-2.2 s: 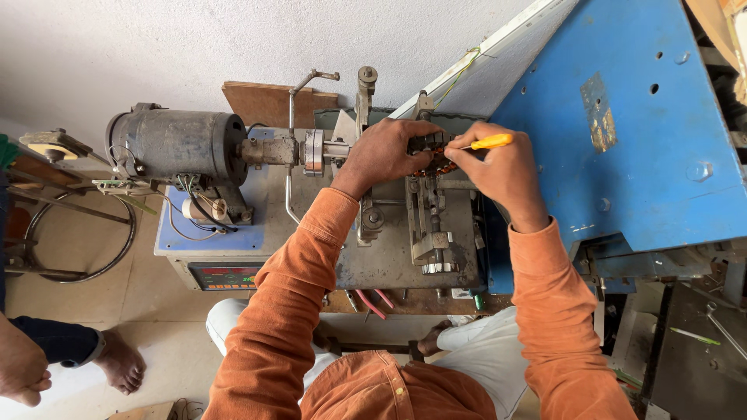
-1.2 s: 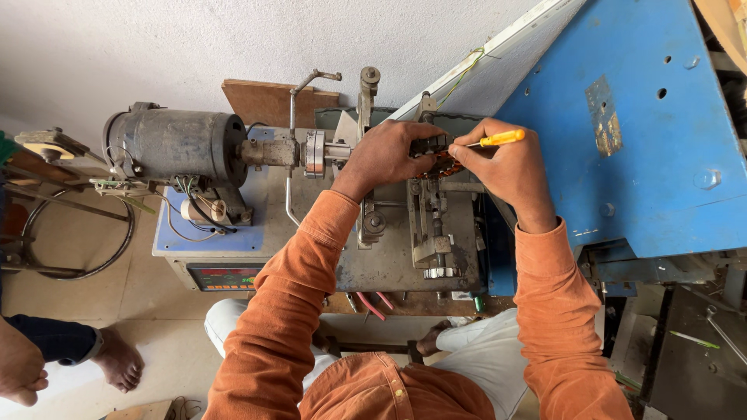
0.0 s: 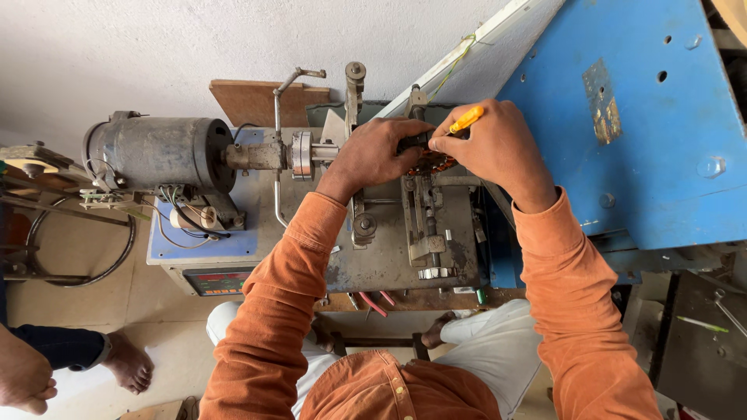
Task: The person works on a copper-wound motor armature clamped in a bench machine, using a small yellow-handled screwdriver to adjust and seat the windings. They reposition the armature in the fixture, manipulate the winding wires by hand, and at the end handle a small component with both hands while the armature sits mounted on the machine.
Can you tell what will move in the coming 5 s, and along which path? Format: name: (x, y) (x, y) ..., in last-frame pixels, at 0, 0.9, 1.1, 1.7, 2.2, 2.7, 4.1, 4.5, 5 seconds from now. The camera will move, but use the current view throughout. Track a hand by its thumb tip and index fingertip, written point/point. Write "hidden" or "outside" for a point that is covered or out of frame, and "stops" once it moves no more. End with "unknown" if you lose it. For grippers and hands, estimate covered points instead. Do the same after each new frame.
yellow-handled screwdriver: (460, 124) (489, 139) (494, 160) (463, 195) (495, 200) (460, 220) stops
copper-wound motor armature: (425, 152) (427, 144) (433, 145) (432, 137) (437, 153) (437, 165) (430, 165) stops
small white insulating strip: (448, 234) (448, 234) (448, 234) (448, 234) (448, 234) (448, 234) (493, 231) (491, 225) (460, 167)
left hand: (421, 152)/(431, 129) (427, 149)/(432, 123) (427, 150)/(433, 125) (428, 144)/(436, 117) (429, 154)/(437, 127) (430, 165)/(439, 139) (386, 117)/(401, 89) (387, 116)/(400, 93) (418, 160)/(424, 134)
right hand: (431, 141)/(440, 135) (452, 142)/(455, 135) (463, 145)/(466, 137) (445, 152)/(450, 146) (483, 226)/(486, 226) (456, 240)/(459, 233) (506, 237)/(505, 237) (499, 238)/(511, 218) (465, 180)/(471, 174)

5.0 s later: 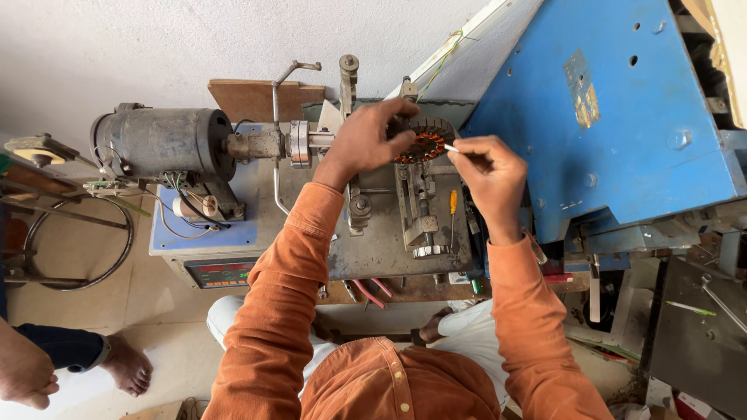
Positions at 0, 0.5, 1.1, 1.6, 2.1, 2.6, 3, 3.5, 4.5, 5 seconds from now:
copper-wound motor armature: (418, 141) (414, 133) (412, 133) (411, 131) (410, 130) (406, 129) (400, 128) (396, 125) (401, 128) (408, 124)
small white insulating strip: (451, 148) (443, 144) (432, 133) (430, 134) (429, 132) (426, 131) (426, 131) (427, 131) (421, 134) (420, 133)
left hand: (410, 134)/(414, 110) (408, 136)/(409, 117) (408, 133)/(407, 117) (409, 131)/(406, 116) (409, 131)/(407, 115) (405, 130)/(403, 113) (400, 129)/(399, 113) (396, 128)/(394, 116) (401, 129)/(400, 114) (406, 127)/(405, 112)
right hand: (453, 151)/(458, 145) (444, 136)/(444, 139) (430, 130)/(433, 126) (427, 133)/(427, 133) (423, 129)/(426, 125) (415, 127)/(416, 125) (410, 129)/(411, 125) (405, 125)/(406, 123) (409, 133)/(411, 122) (418, 126)/(420, 119)

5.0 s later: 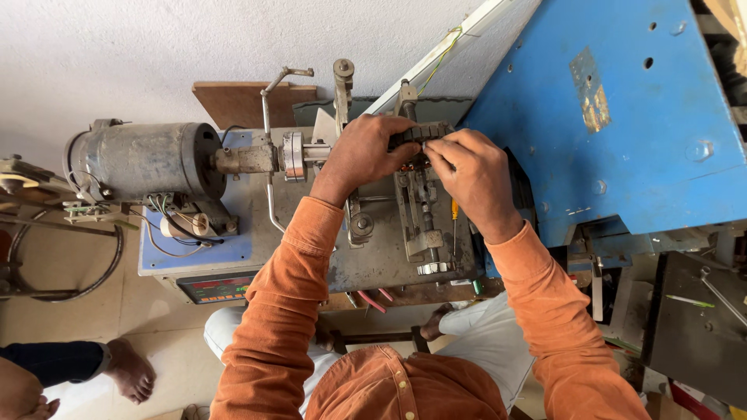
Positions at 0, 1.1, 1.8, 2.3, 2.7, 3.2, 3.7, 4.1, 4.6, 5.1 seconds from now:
yellow-handled screwdriver: (454, 216) (454, 216) (454, 216) (454, 216) (454, 216) (454, 216) (451, 219) (521, 168) (459, 129) (470, 149)
copper-wound motor armature: (417, 145) (448, 162) (447, 159) (440, 153) (438, 156) (435, 163) (439, 163) (437, 157) (432, 156) (431, 145)
left hand: (415, 149)/(413, 132) (444, 162)/(427, 139) (436, 163)/(438, 134) (431, 158)/(435, 131) (426, 159)/(429, 133) (417, 159)/(420, 138) (428, 164)/(430, 135) (427, 158)/(429, 132) (425, 160)/(424, 132) (421, 153)/(421, 125)
right hand: (430, 150)/(432, 144) (457, 160)/(469, 135) (454, 153)/(470, 130) (449, 147)/(462, 126) (448, 151)/(461, 131) (479, 156)/(479, 139) (457, 240)/(468, 247) (503, 177)/(506, 173) (447, 144)/(459, 139) (451, 144)/(465, 142)

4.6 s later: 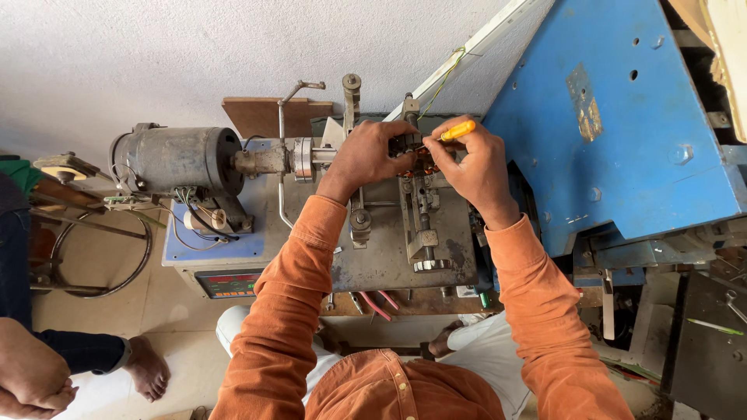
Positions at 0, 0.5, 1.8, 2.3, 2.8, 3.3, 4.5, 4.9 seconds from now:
yellow-handled screwdriver: (451, 134) (460, 146) (468, 144) (458, 166) (460, 169) (467, 144) (449, 131) (461, 145)
right hand: (427, 140)/(437, 135) (433, 142)/(445, 140) (443, 142)/(456, 141) (438, 151)/(445, 153) (437, 155)/(447, 156) (440, 140)/(454, 139) (424, 136)/(439, 130) (436, 142)/(448, 141)

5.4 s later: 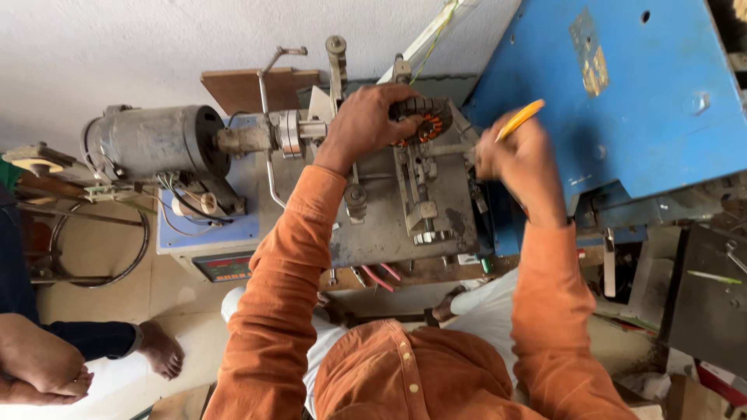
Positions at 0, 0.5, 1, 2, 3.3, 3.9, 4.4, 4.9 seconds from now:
yellow-handled screwdriver: (511, 126) hidden hidden (443, 202) stops
copper-wound motor armature: (416, 121) (416, 144) (419, 146) (417, 130) (417, 130) (411, 138) (408, 123) (405, 120)
small white insulating strip: hidden hidden hidden (440, 313) (429, 285) (467, 142) (426, 116) (434, 123)
left hand: (415, 122)/(414, 96) (429, 128)/(423, 105) (432, 131)/(420, 108) (385, 216)/(386, 211) (424, 282)/(424, 286) (404, 121)/(401, 103) (400, 112)/(403, 97) (398, 109)/(401, 94)
right hand: (481, 141)/(487, 139) (417, 284)/(417, 284) (332, 290)/(335, 240) (444, 315)/(449, 307) (429, 289)/(435, 280) (463, 138)/(467, 137) (430, 116)/(434, 114) (438, 122)/(439, 124)

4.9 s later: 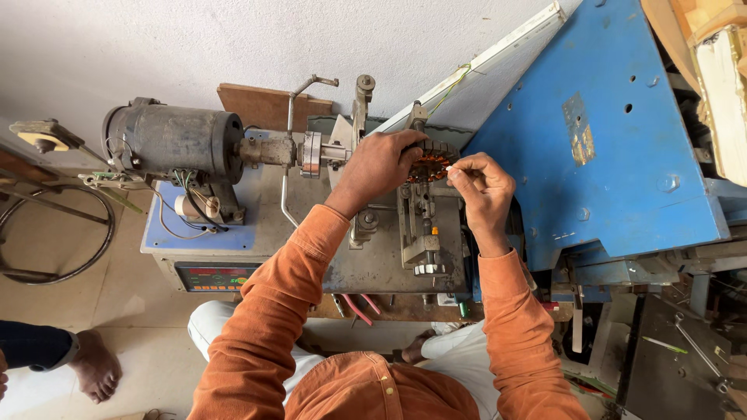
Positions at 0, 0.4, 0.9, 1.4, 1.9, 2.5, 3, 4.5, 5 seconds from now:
small white insulating strip: (449, 169) (456, 167) (438, 158) (433, 158) (430, 157) hidden hidden hidden hidden
left hand: (419, 151)/(423, 138) (421, 157)/(424, 140) (419, 156)/(419, 142) (419, 154)/(418, 141) (421, 156)/(418, 141) (414, 156)/(411, 138) (411, 155)/(408, 139) (420, 159)/(426, 135) (418, 161)/(425, 136)
right hand: (453, 169)/(454, 171) (454, 167)/(466, 159) (440, 160)/(446, 161) (441, 159)/(442, 161) (434, 158)/(437, 156) (428, 158)/(430, 155) (421, 159)/(423, 156) (437, 153)/(447, 134) (433, 155)/(442, 136)

